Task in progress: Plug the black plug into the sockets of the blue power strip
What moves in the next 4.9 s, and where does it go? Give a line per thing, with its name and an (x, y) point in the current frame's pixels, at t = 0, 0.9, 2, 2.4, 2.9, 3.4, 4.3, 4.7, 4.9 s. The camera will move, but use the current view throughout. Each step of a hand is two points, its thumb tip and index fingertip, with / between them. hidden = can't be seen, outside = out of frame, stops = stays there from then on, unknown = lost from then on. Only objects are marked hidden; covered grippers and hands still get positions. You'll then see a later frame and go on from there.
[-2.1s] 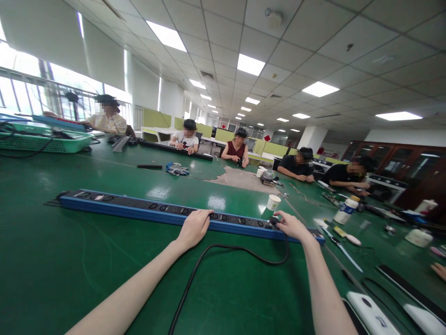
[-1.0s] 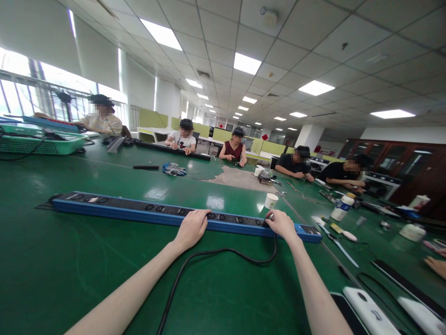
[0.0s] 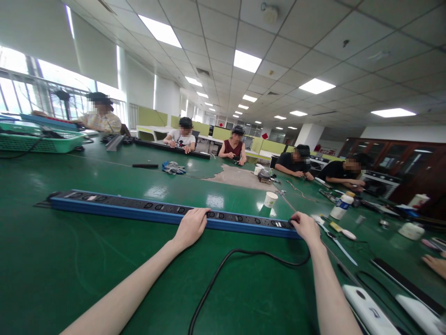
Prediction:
black plug with cord: (293, 221) (296, 219) (303, 224) (300, 224) (300, 224) (303, 232) (307, 245) (307, 234) (310, 228)
right hand: (294, 221)/(293, 219) (298, 219)/(297, 213) (305, 227)/(302, 221) (304, 227)/(300, 221) (302, 225)/(300, 222) unknown

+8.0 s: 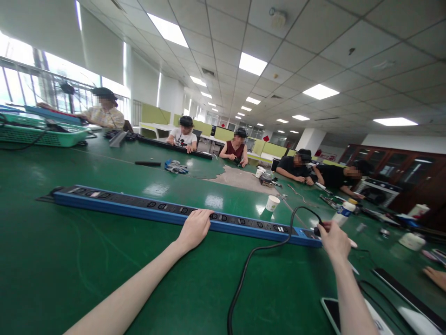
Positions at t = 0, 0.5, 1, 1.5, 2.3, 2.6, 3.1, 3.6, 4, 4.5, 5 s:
black plug with cord: (318, 231) (309, 230) (306, 228) (309, 231) (330, 224) (322, 234) (319, 233) (318, 231) (317, 232) (315, 232) (288, 202)
right hand: (321, 225)/(324, 226) (308, 222)/(312, 223) (305, 224)/(308, 224) (309, 227)/(312, 230) (326, 220)/(329, 221) (321, 229)/(325, 232) (320, 228)/(323, 231) (319, 227)/(323, 231) (319, 228)/(323, 232) (315, 228)/(319, 233) (287, 201)/(288, 199)

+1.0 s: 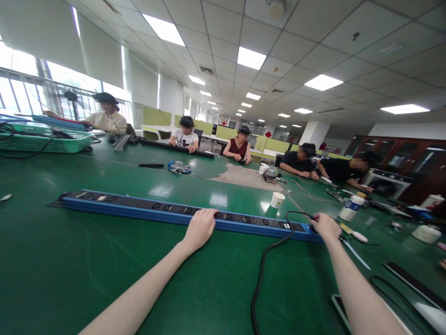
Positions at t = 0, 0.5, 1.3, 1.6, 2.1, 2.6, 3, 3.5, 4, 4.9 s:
black plug with cord: (314, 224) (317, 227) (338, 219) (330, 229) (328, 228) (326, 227) (325, 228) (323, 228) (293, 199) (165, 190)
left hand: (214, 218)/(221, 213) (214, 218)/(221, 213) (214, 218)/(222, 213) (215, 218)/(221, 213) (214, 218)/(222, 213) (215, 218)/(222, 213) (215, 218)/(222, 213) (215, 219)/(222, 213) (216, 218)/(222, 209) (170, 192)/(169, 186)
right hand: (312, 220)/(316, 220) (316, 222)/(320, 226) (334, 215)/(338, 216) (329, 224)/(333, 228) (328, 224)/(332, 227) (327, 222)/(332, 227) (327, 224)/(332, 228) (323, 224)/(328, 228) (292, 197)/(293, 195) (261, 212)/(259, 210)

